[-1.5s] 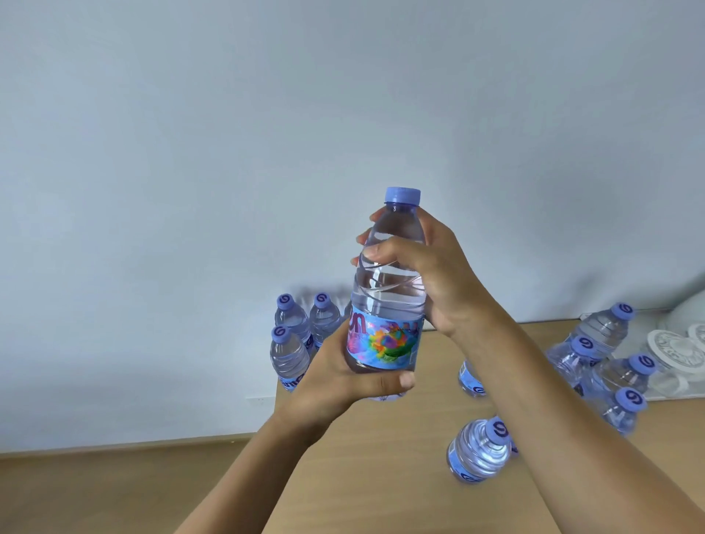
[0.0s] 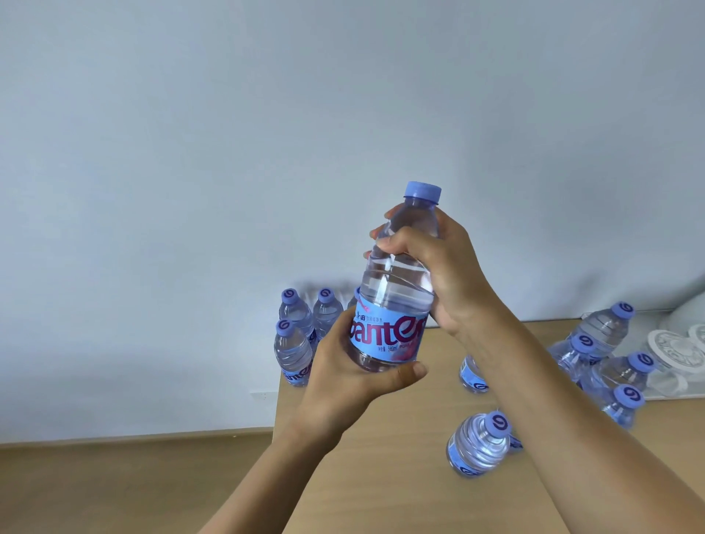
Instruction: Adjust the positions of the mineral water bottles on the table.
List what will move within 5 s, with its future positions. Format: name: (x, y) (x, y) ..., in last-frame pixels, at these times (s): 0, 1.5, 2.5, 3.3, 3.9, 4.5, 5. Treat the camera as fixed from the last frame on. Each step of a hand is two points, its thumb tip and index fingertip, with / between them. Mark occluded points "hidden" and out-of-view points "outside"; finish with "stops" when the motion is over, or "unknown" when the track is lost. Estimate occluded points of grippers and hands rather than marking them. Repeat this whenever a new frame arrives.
clear water bottle with blue cap and label: (397, 284) (332, 307) (333, 388) (332, 350) stops
left hand: (426, 372)/(394, 318) (365, 379)/(347, 346) (352, 433)/(332, 394) (348, 381)/(325, 369) (352, 370)/(330, 362) (443, 415)/(435, 388) (461, 431)/(473, 408)
right hand: (382, 247)/(387, 232) (325, 270)/(316, 257) (328, 398)/(326, 367) (328, 361)/(328, 328) (338, 356)/(347, 315) (449, 366)/(456, 346) (463, 407)/(479, 397)

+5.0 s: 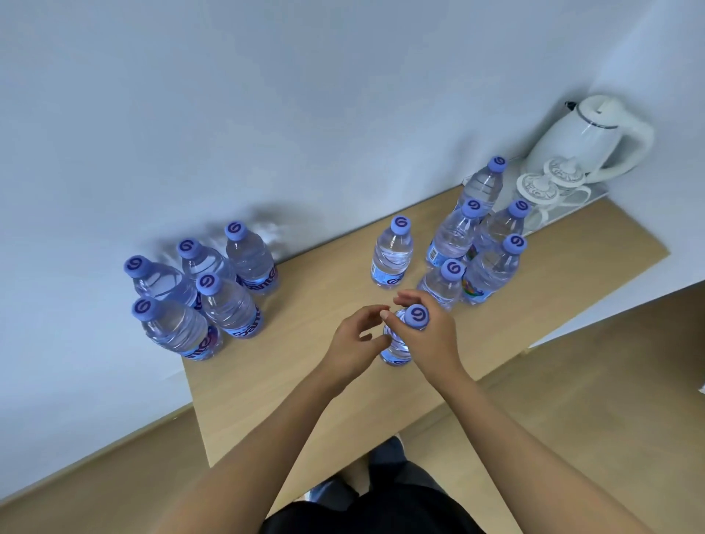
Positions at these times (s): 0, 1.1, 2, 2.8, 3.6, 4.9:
clear water bottle with blue cap and label: (403, 335) (328, 259) (279, 219) (264, 196) (259, 205) (245, 159)
left hand: (387, 336)/(392, 309) (363, 298)/(343, 264) (339, 297)/(311, 271) (332, 292)/(319, 238) (334, 295)/(314, 253) (338, 273)/(287, 230)
right hand: (382, 314)/(395, 298) (285, 231)/(299, 226) (219, 151)/(227, 152) (208, 130)/(229, 113) (192, 135)/(215, 124) (201, 111)/(218, 83)

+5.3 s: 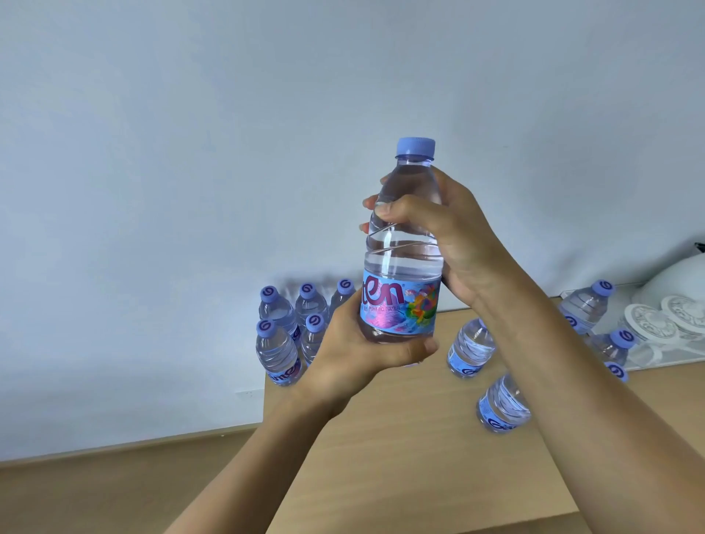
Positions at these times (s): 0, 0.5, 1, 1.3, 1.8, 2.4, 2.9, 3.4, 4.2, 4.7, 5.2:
clear water bottle with blue cap and label: (404, 247) (407, 248) (401, 255) (401, 263) (387, 272) (371, 299) (373, 359) (372, 353) (364, 363) (358, 343) (355, 335)
left hand: (434, 349)/(417, 305) (439, 346)/(411, 301) (439, 342)/(409, 306) (431, 357)/(414, 316) (425, 364)/(392, 312) (413, 378)/(395, 341) (417, 413)/(398, 370) (407, 415)/(393, 377) (384, 401)/(358, 369) (365, 382)/(347, 373) (360, 372)/(347, 372)
right hand: (382, 213)/(387, 199) (379, 216)/(385, 198) (358, 226)/(387, 196) (374, 235)/(382, 196) (355, 238)/(369, 212) (340, 262)/(352, 234) (351, 324)/(360, 301) (349, 329)/(360, 307) (350, 384)/(356, 347) (343, 360)/(348, 326) (343, 354)/(350, 318)

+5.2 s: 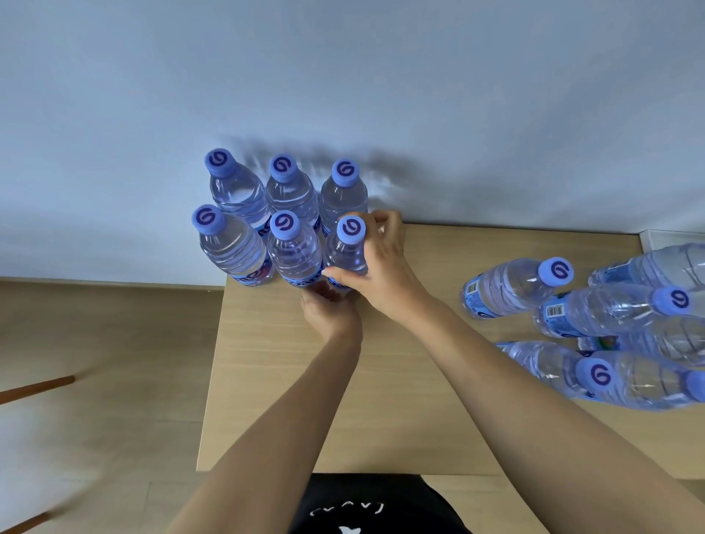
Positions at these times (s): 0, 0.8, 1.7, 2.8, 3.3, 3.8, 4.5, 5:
clear water bottle with blue cap and label: (512, 288) (512, 288) (484, 301) (429, 347) (445, 338) (499, 353) (518, 348) (550, 365)
left hand: (348, 289)/(331, 285) (440, 302)/(423, 272) (423, 318)/(407, 275) (458, 429)/(419, 323) (472, 421)/(427, 326) (482, 458)/(445, 329) (488, 443)/(456, 338) (510, 471)/(462, 333)
right hand: (326, 271)/(346, 221) (489, 235)/(564, 188) (471, 275)/(479, 265) (372, 200)/(406, 188) (380, 178)/(439, 160) (456, 180)/(480, 120) (471, 194)/(507, 124) (503, 196)/(547, 118)

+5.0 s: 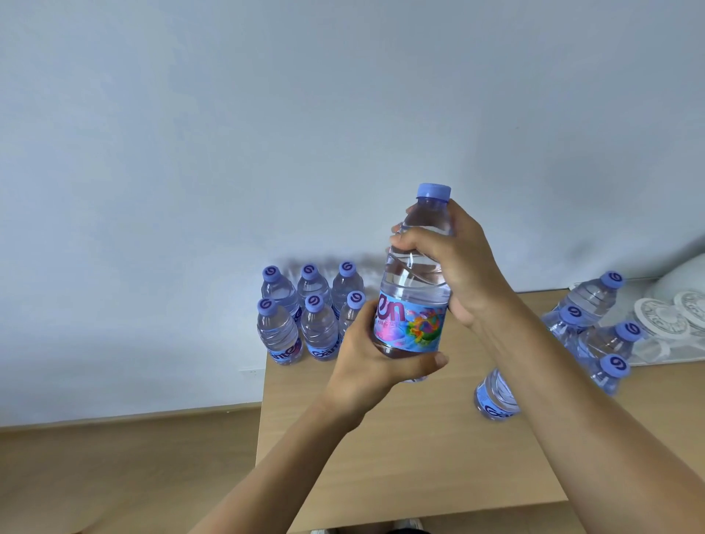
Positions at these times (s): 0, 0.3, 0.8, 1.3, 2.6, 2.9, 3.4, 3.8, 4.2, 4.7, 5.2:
clear water bottle with blue cap and label: (416, 281) (413, 277) (414, 269) (402, 264) (388, 283) (371, 324) (347, 358) (309, 377) (289, 402) (283, 377) (279, 364)
left hand: (444, 363)/(414, 313) (438, 358)/(416, 317) (439, 355)/(418, 309) (434, 343)/(405, 306) (414, 363)/(396, 324) (400, 388)/(382, 358) (377, 416)/(360, 387) (333, 434)/(313, 399) (315, 434)/(290, 394) (296, 400)/(286, 374) (294, 386)/(285, 365)
right hand: (397, 242)/(406, 222) (393, 232)/(402, 214) (397, 228)/(401, 198) (374, 227)/(394, 205) (369, 246)/(367, 225) (347, 291)/(356, 270) (322, 329)/(330, 312) (286, 376)/(294, 344) (270, 418)/(278, 381) (261, 393)/(270, 355) (262, 378)/(272, 342)

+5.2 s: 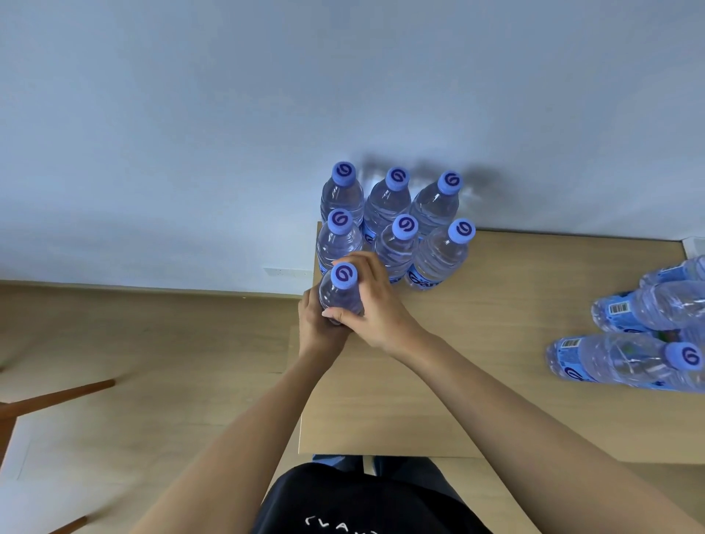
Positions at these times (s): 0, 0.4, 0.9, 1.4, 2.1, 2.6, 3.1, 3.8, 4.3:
clear water bottle with blue cap and label: (617, 359) (617, 359) (617, 359) (617, 359) (658, 364) outside outside outside outside
left hand: (353, 316)/(341, 289) (350, 351)/(312, 318) (445, 387)/(436, 348) (582, 396)/(566, 352) (607, 398)/(579, 333) (691, 394)/(672, 338) outside/(666, 324) outside outside
right hand: (326, 310)/(338, 267) (343, 325)/(364, 263) (502, 330)/(530, 295) (664, 347)/outside (642, 343)/(648, 333) outside outside outside outside

